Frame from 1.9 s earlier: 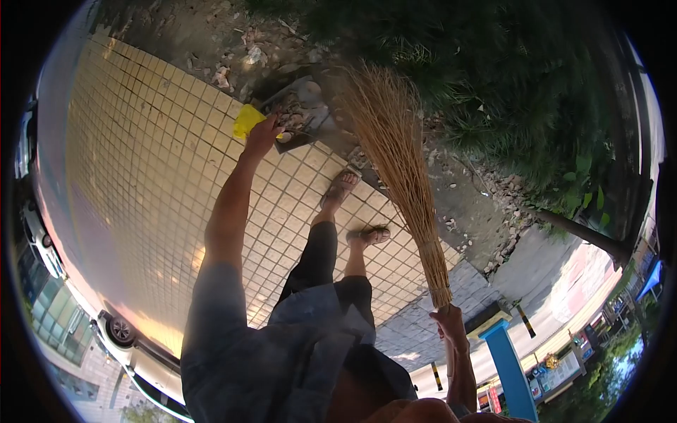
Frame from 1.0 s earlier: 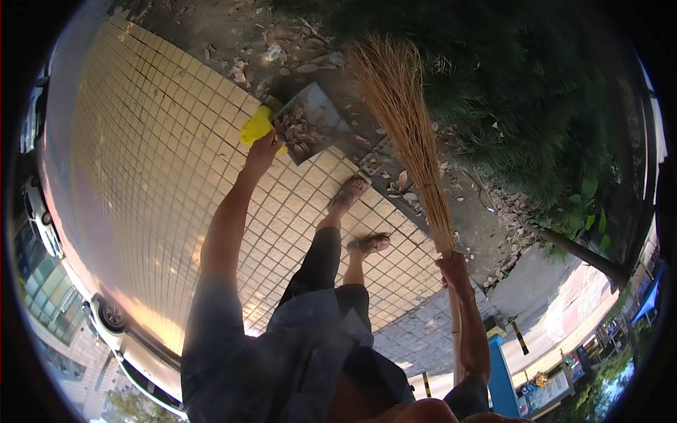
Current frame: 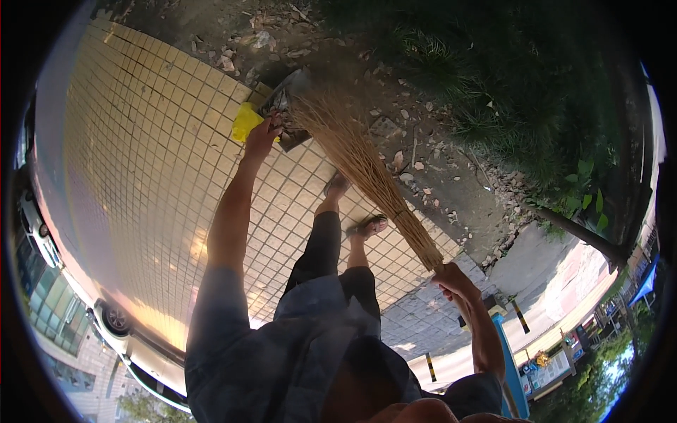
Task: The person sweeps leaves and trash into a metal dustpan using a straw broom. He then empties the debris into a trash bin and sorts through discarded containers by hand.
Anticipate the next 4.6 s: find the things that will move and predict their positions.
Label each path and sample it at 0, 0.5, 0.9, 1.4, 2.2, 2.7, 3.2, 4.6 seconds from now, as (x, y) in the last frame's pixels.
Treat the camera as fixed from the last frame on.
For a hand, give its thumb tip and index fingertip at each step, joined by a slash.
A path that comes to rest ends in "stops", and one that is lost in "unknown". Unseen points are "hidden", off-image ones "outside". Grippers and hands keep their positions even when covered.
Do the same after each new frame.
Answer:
straw broom: (383, 192) (399, 253) (425, 282) (386, 264) (453, 325) (480, 324) (483, 293) (494, 281)
metal dustpan: (290, 109) (312, 114) (358, 132) (380, 143) (493, 233) (513, 226) (518, 224) (515, 232)
yellow plastic bag: (246, 123) (257, 120) (306, 115) (332, 120) (476, 223) (504, 217) (516, 212) (516, 223)
left hand: (281, 129)/(274, 122) (276, 136)/(274, 126) (315, 141)/(319, 127) (352, 142)/(357, 133) (504, 216)/(504, 205) (518, 218)/(520, 208) (513, 227)/(515, 220) (511, 235)/(512, 226)
right hand: (433, 282)/(440, 283) (384, 349)/(389, 352) (375, 333)/(377, 341) (345, 362)/(345, 363) (415, 342)/(410, 342) (456, 337)/(450, 339) (455, 339)/(451, 341) (470, 320)/(466, 320)

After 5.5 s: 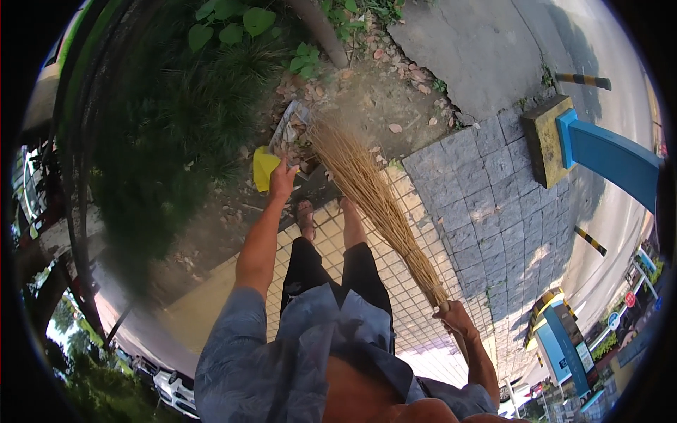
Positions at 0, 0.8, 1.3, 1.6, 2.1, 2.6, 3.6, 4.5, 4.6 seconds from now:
straw broom: (389, 220) (387, 219) (371, 202) (394, 202) (375, 203) (358, 176) (366, 221) (454, 184) (462, 178)
metal dustpan: (297, 137) (285, 160) (285, 159) (285, 161) (272, 178) (275, 179) (268, 180) (321, 129) (329, 119)
yellow plastic bag: (264, 169) (261, 189) (263, 192) (259, 197) (255, 222) (255, 221) (255, 220) (271, 205) (273, 199)
left hand: (297, 166)/(286, 153) (294, 184)/(281, 170) (300, 184)/(291, 174) (292, 194)/(282, 185) (281, 196)/(271, 190) (281, 200)/(267, 190) (282, 205)/(274, 198) (256, 165)/(260, 176) (258, 157)/(262, 168)
right hand: (435, 315)/(440, 316) (461, 312)/(467, 312) (425, 285)/(431, 287) (458, 304)/(464, 304) (443, 277)/(451, 279) (400, 252)/(411, 256) (446, 304)/(455, 305) (410, 298)/(412, 301) (417, 291)/(419, 295)

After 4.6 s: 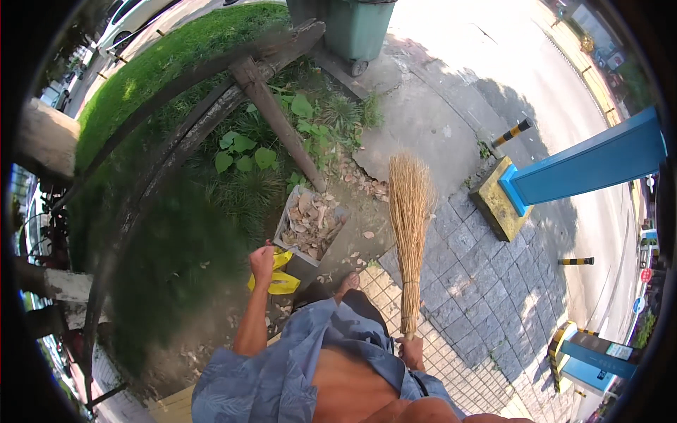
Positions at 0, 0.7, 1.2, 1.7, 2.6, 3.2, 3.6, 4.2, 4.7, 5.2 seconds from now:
straw broom: (409, 249) (461, 140) (476, 82) (471, 42) outside outside outside outside outside outside
metal dustpan: (312, 224) (373, 92) (404, 54) outside outside outside outside outside outside outside
yellow plastic bag: (279, 277) (336, 148) (384, 79) (418, 4) outside outside outside outside outside outside
left hand: (269, 248)/(271, 257) (333, 117)/(335, 127) (364, 61)/(366, 68) outside outside outside outside outside outside outside
right hand: (396, 340)/(399, 344) (441, 236)/(443, 240) (471, 162)/(473, 165) (482, 103)/(484, 106) (458, 41)/(460, 44) (424, 6)/(426, 8) (413, 0)/(417, 2) outside/(409, 1) outside (418, 1)/(421, 4)

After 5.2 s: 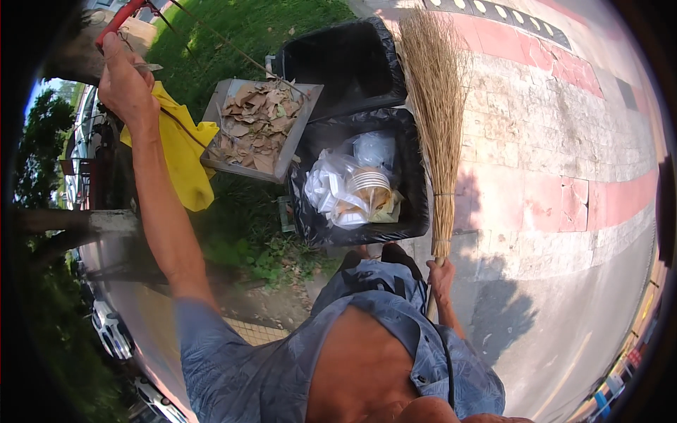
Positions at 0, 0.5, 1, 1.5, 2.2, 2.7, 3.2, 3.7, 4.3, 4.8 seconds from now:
straw broom: (443, 174) (467, 196) (483, 211) (433, 142) (387, 122) (385, 110) (387, 111) (380, 125) stops
metal dustpan: (260, 128) (305, 73) (269, 98) (257, 202) (295, 332) (318, 309) (327, 270) (332, 260) stops
yellow plastic bag: (182, 148) outside (346, 47) (156, 197) (256, 345) (282, 326) (299, 298) (312, 287) (315, 289) (285, 283)
left hand: (124, 38)/(145, 61) (390, 12)/(387, 7) outside (103, 255)/(126, 265) (241, 381)/(236, 379) (297, 329)/(307, 326) (322, 296)/(332, 294) (348, 281)/(352, 282) (351, 289)/(355, 293) (328, 225)/(323, 218)
right hand: (432, 262)/(436, 264) (424, 280)/(426, 284) (432, 283)/(433, 287) (436, 229)/(441, 234) (412, 173)/(418, 165) (434, 180)/(440, 166) (430, 186)/(435, 170) (371, 195)/(376, 181) (379, 193)/(384, 193) (357, 213)/(362, 213)

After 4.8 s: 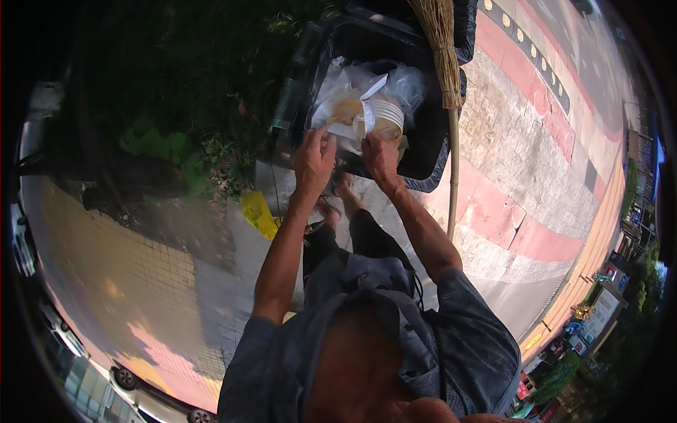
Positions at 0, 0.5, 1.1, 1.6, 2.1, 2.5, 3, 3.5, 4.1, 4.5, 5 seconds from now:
stack of brown paper bowls: (385, 118) (385, 118) (385, 118) (374, 120) (385, 108) (398, 82) (397, 137) (402, 141) (390, 143) (402, 153) (401, 143)
white foam clamshell box: (344, 118) (351, 117) (344, 135) (348, 138) (339, 128) (348, 144) (349, 141) (350, 147) (351, 135) stops
clear plastic bag: (362, 104) (372, 101) (361, 92) (358, 87) stops
left hand: (334, 140)/(327, 129) (347, 101)/(338, 105) (335, 143)/(326, 151) (338, 146)/(330, 153) (328, 144)/(322, 153) (337, 153)/(329, 155) (344, 153)/(336, 159) (334, 163)/(329, 164) (317, 199)/(314, 202) (308, 220)/(304, 223) (319, 209)/(316, 209)
right hand: (364, 139)/(368, 142) (400, 152)/(401, 154) (366, 116)/(358, 105) (387, 133)/(375, 101) (401, 126)/(408, 101) (406, 96)/(427, 79) (400, 150)/(414, 132) (405, 155)/(424, 140) (405, 156)/(410, 137) (407, 162)/(412, 147) (408, 153)/(419, 135)

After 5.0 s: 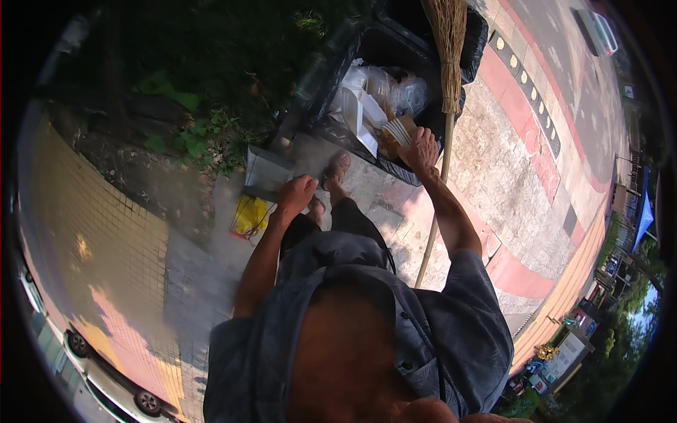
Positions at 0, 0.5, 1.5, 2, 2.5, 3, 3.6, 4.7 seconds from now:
stack of brown paper bowls: (399, 135) (389, 128) (386, 128) (389, 135) (383, 134) (400, 127) (415, 112) (383, 111)
single brown paper bowl: hidden hidden hidden (357, 113) (346, 111) (356, 129) (348, 97) (350, 111)
white foam clamshell box: (359, 118) (359, 118) (359, 118) (334, 110) (322, 105) (319, 88) (344, 65) hidden
left hand: (315, 180)/(312, 181) (385, 141)/(378, 143) (385, 141)/(379, 147) (350, 122)/(350, 130) (337, 121)/(338, 122) (336, 148)/(340, 146) (329, 119)/(332, 114) (360, 128)/(359, 117)
right hand: (403, 147)/(415, 133) (386, 143)/(409, 139) (388, 139)/(403, 125) (394, 142)/(408, 136) (395, 155)/(405, 134) (404, 150)/(416, 134) (414, 135)/(428, 122) (381, 130)/(398, 122)

